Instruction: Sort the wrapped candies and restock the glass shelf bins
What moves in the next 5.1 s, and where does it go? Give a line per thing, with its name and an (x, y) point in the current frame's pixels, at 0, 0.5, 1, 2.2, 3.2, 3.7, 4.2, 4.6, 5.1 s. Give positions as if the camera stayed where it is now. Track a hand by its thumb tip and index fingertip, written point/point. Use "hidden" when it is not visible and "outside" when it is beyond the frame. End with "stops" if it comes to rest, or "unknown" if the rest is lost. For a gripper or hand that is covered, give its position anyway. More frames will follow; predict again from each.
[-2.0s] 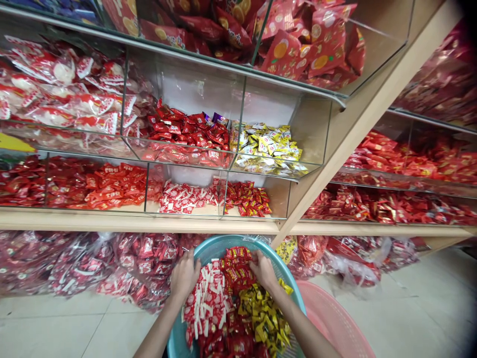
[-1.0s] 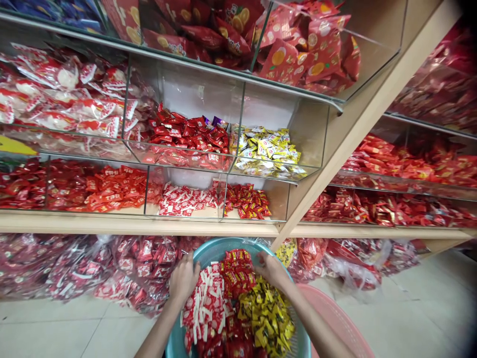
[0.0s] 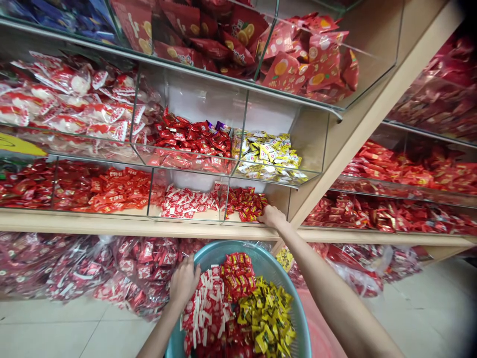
bunch of red and gold wrapped candies: hidden hidden hidden hidden (243, 260) (231, 255) (230, 257) (236, 257) (236, 258)
right hand: (260, 219)/(264, 214) (262, 219)/(265, 218) (255, 223)/(254, 221) (249, 221)/(253, 226) (244, 264)/(245, 260) (230, 256)/(233, 256) (227, 260)/(233, 257) (235, 256)/(239, 257) (234, 255)/(241, 254)

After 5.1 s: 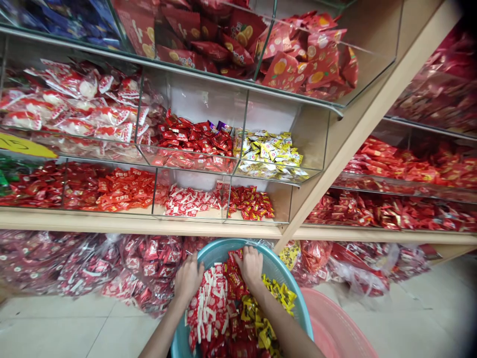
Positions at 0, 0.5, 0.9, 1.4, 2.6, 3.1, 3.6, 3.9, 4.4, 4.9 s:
bunch of red and gold wrapped candies: (238, 256) (236, 256) (254, 206) (260, 205) (261, 206) (260, 208) (260, 208) (259, 207) hidden hidden
right hand: (237, 253)/(244, 252) (232, 255)/(234, 252) (251, 206)/(250, 202) (259, 209)/(266, 205) (257, 206)/(263, 207) (256, 216)/(260, 208) (255, 214)/(260, 211) (254, 215)/(257, 210) (252, 217)/(260, 211) (258, 214)/(262, 211)

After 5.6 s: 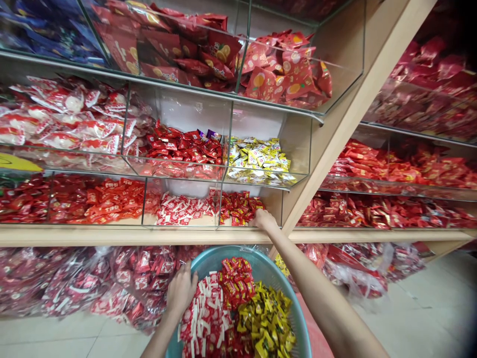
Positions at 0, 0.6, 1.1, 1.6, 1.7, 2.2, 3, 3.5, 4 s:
right hand: (250, 224)/(255, 216) (248, 226)/(254, 218) (248, 226)/(253, 218) (248, 223)/(254, 222) (250, 221)/(257, 220) (240, 267)/(248, 266) (235, 283)/(241, 277) (243, 285)/(248, 279) (244, 279)/(252, 279)

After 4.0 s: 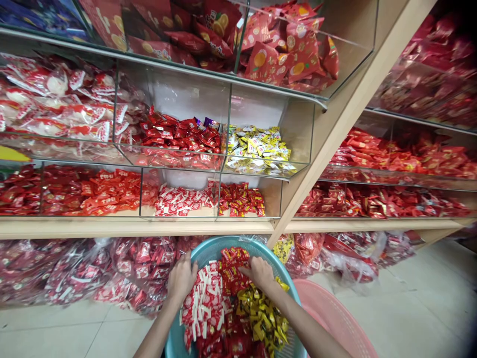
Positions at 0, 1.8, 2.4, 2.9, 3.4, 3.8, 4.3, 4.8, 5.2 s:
bunch of red and gold wrapped candies: (247, 266) hidden hidden (244, 206) hidden hidden hidden hidden hidden

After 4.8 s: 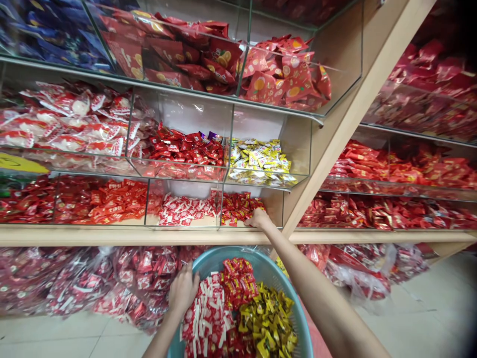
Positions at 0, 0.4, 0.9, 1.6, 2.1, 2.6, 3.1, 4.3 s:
bunch of red and gold wrapped candies: hidden hidden (246, 271) (253, 268) (253, 268) (252, 268) (258, 210) (260, 215)

